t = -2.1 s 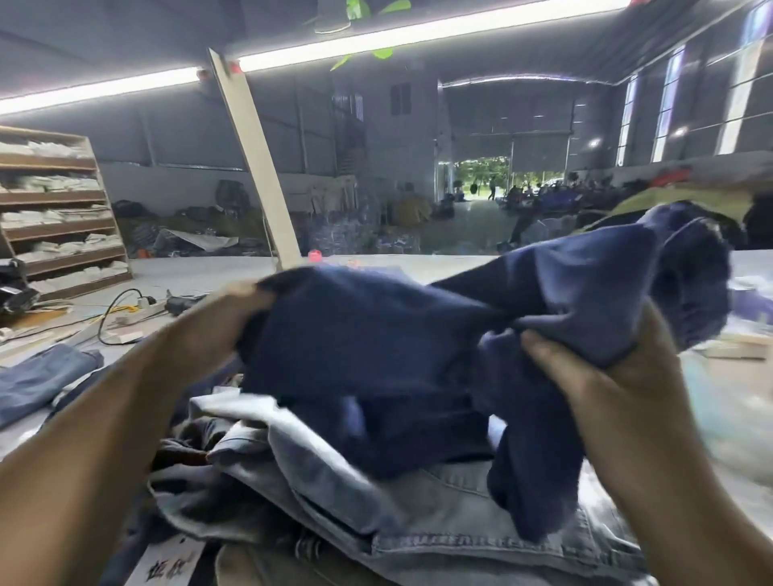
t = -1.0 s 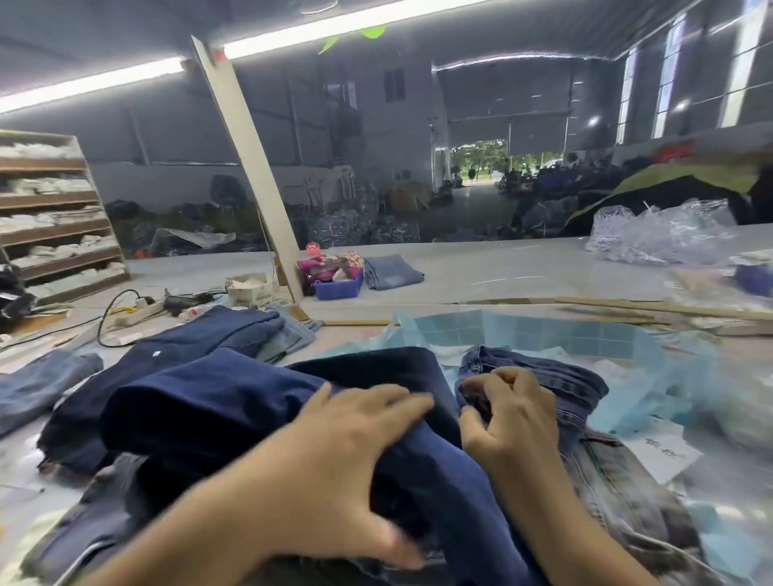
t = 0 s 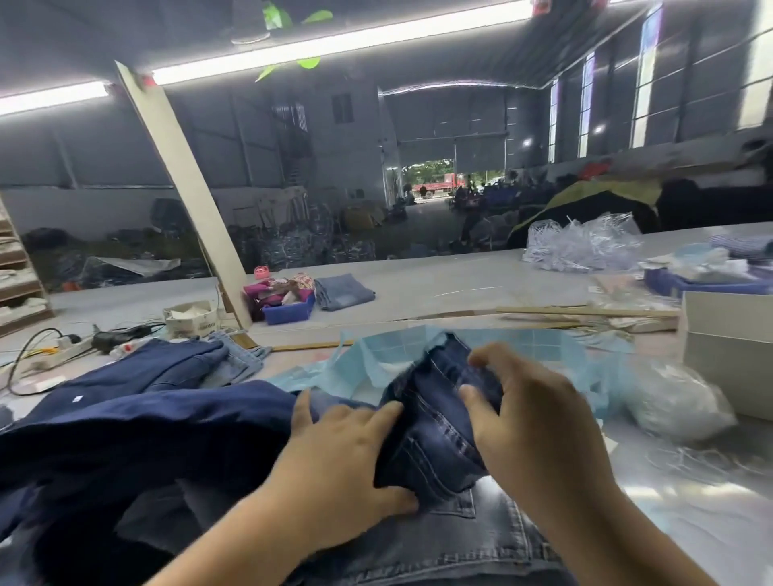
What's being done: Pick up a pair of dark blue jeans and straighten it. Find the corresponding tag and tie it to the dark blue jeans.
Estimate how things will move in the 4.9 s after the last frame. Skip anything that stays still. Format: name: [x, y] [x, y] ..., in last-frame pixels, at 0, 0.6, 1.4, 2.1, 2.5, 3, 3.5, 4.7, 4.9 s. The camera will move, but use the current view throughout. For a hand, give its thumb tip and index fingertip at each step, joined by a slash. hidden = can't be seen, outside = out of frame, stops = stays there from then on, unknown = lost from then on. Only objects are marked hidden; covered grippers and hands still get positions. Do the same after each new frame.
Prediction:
dark blue jeans: [254, 441] [279, 441] [258, 451] [271, 461] [251, 449] [263, 463] [257, 471] [264, 460] [282, 453]
left hand: [424, 501]/[405, 397] [505, 413]/[461, 448] [431, 413]/[417, 439] [437, 449]/[446, 456] [483, 441]/[455, 398] [420, 462]/[414, 466] [402, 479]/[425, 466] [452, 458]/[464, 442] [535, 470]/[519, 430]
right hand: [463, 392]/[472, 371] [480, 499]/[444, 457] [482, 471]/[495, 483] [509, 406]/[514, 456] [463, 414]/[449, 445] [431, 474]/[432, 477] [421, 457]/[435, 474] [453, 433]/[455, 452] [525, 372]/[516, 393]

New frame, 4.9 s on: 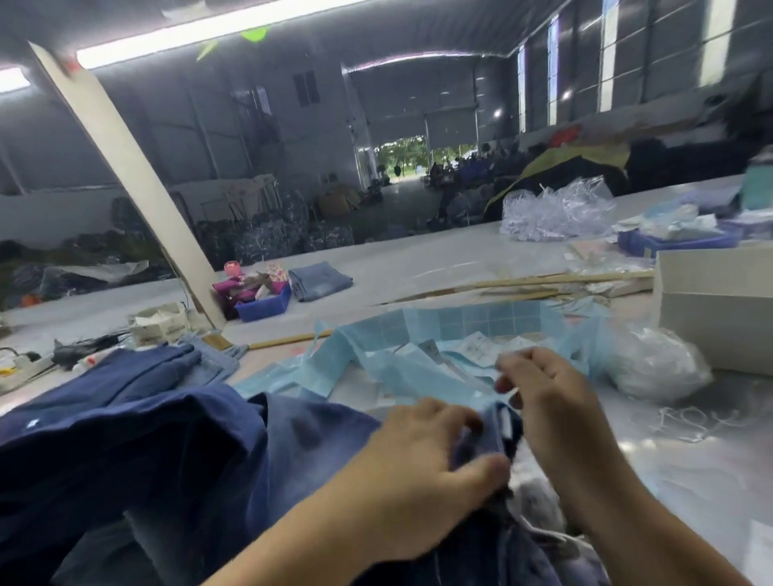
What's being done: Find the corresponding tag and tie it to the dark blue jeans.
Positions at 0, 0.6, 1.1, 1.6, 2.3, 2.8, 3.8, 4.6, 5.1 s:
dark blue jeans: [248, 465] [251, 439] stops
long light blue sticker backing strip: [429, 342] [451, 330] [428, 353] [432, 355] [427, 355] [429, 359] [425, 358] [420, 360] [419, 362]
left hand: [514, 462]/[496, 417] [376, 311]/[369, 314] [370, 419]/[356, 409] [378, 413]/[368, 412] [395, 399]/[385, 354] [359, 387]/[364, 377] [391, 397]/[405, 389] [407, 389]/[394, 375] [411, 403]/[402, 389]
right hand: [500, 354]/[491, 378] [419, 351]/[419, 360] [412, 407]/[410, 397] [414, 426]/[415, 401] [422, 411]/[412, 403] [420, 413]/[424, 405] [406, 409]/[405, 392] [422, 413]/[391, 392] [416, 411]/[402, 405]

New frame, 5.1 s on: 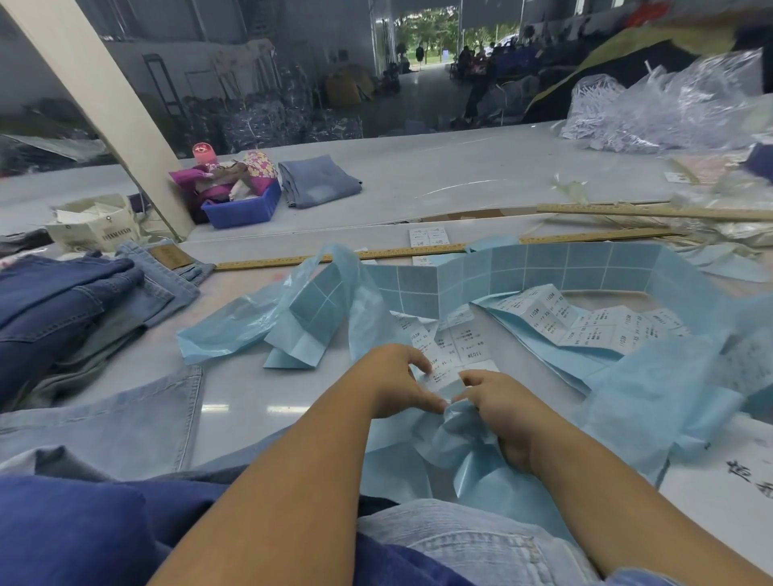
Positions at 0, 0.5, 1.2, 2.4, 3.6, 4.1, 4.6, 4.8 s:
long light blue sticker backing strip: [471, 338] [469, 337] [477, 336] [469, 342] [477, 345] [479, 346] [493, 352] [503, 341]
small white size sticker: hidden hidden hidden hidden [462, 329] [464, 339] [591, 361] [681, 377]
left hand: [450, 404]/[434, 370] [396, 391]/[407, 357] [406, 390]/[402, 385] [466, 385]/[439, 382] [467, 336]/[466, 331] [466, 348]/[464, 360] [493, 264]/[509, 282] [711, 317]/[705, 346]
right hand: [458, 418]/[436, 406] [466, 378]/[458, 372] [473, 434]/[484, 400] [481, 378]/[479, 324] [483, 380]/[459, 363] [485, 383]/[461, 372] [524, 393]/[504, 374] [656, 381]/[648, 376]

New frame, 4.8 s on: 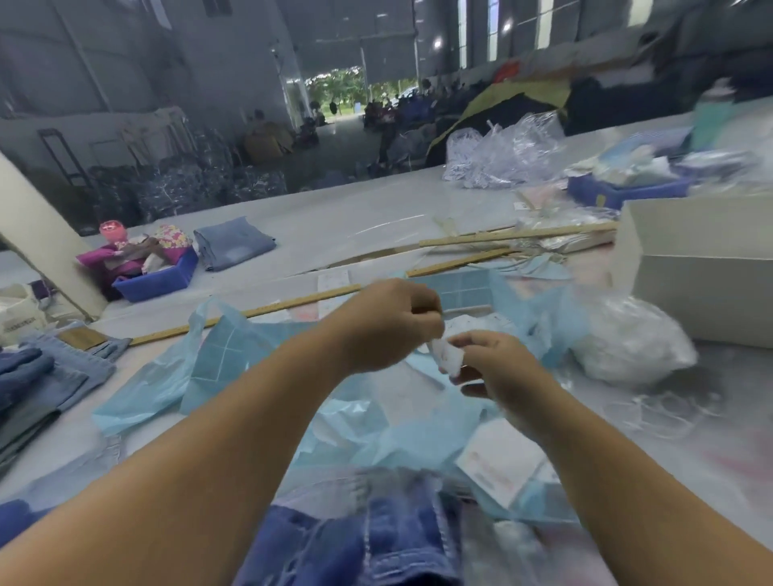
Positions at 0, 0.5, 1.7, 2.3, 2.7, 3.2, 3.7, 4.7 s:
small white size sticker: [446, 355] [574, 432] [514, 449] [532, 451] [574, 462] hidden hidden hidden
white hang tag with black calligraphy: [500, 459] [500, 459] [524, 447] [543, 453] [589, 465] [591, 443] [582, 447] [540, 443]
thin white tag string: hidden hidden [713, 480] [737, 486] [737, 490] [731, 490] [744, 502] hidden
left hand: [438, 316]/[439, 334] [600, 388]/[616, 370] [483, 446]/[470, 440] [519, 447]/[482, 438] [578, 479]/[545, 435] [542, 441]/[524, 448] [521, 439]/[526, 450] [515, 451]/[522, 428]
right hand: [450, 362]/[440, 359] [582, 415]/[580, 400] [530, 419]/[560, 397] [650, 498]/[633, 490] [636, 491]/[618, 470] [623, 485]/[607, 478] [630, 481]/[633, 487] [584, 447]/[594, 478]

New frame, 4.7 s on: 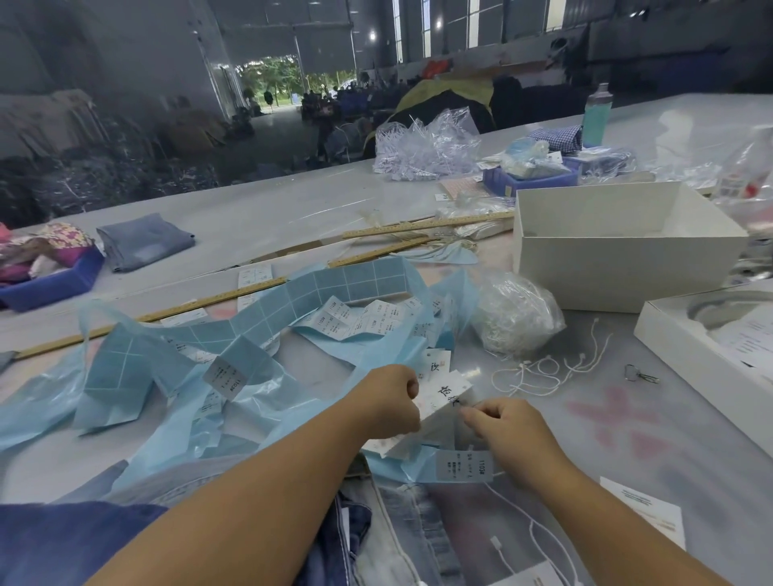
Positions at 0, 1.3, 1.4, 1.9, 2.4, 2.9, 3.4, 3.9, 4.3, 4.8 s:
small white size sticker: hidden [206, 545] outside outside outside outside outside outside outside outside
white hang tag with black calligraphy: [420, 411] [206, 490] outside outside outside outside outside outside outside outside
right hand: [464, 410]/[472, 437] [211, 433]/[86, 555] unknown

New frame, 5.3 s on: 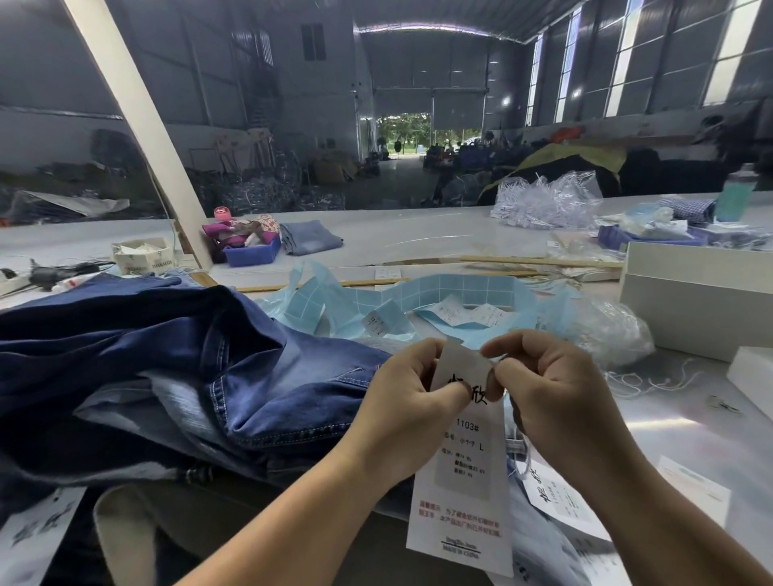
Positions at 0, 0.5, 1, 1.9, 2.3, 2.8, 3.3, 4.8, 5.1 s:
dark blue jeans: [236, 362] [236, 362] [236, 362] [236, 362] [236, 362] [249, 364] [241, 360] [258, 364] [258, 364]
small white size sticker: [466, 454] [468, 454] [479, 458] hidden hidden hidden hidden [545, 491] hidden
white hang tag with black calligraphy: [463, 459] [466, 459] [478, 464] [536, 479] [593, 516] [543, 520] [505, 506] [541, 490] [542, 473]
thin white tag string: [495, 366] [485, 368] [474, 365] [479, 363] [489, 397] [474, 408] [461, 383] [519, 371] [522, 396]
left hand: [463, 383]/[481, 370] [470, 385]/[483, 371] [456, 364]/[480, 378] [483, 383]/[473, 394] [487, 393]/[480, 402] [468, 365]/[467, 378] [452, 370]/[473, 378] [520, 360]/[527, 371] [526, 374]/[527, 386]
right hand: [499, 364]/[481, 357] [487, 366]/[477, 372] [480, 369]/[467, 375] [470, 358]/[463, 371] [483, 395]/[482, 408] [474, 414]/[475, 437] [462, 392]/[459, 409] [523, 395]/[506, 388] [543, 401]/[539, 387]

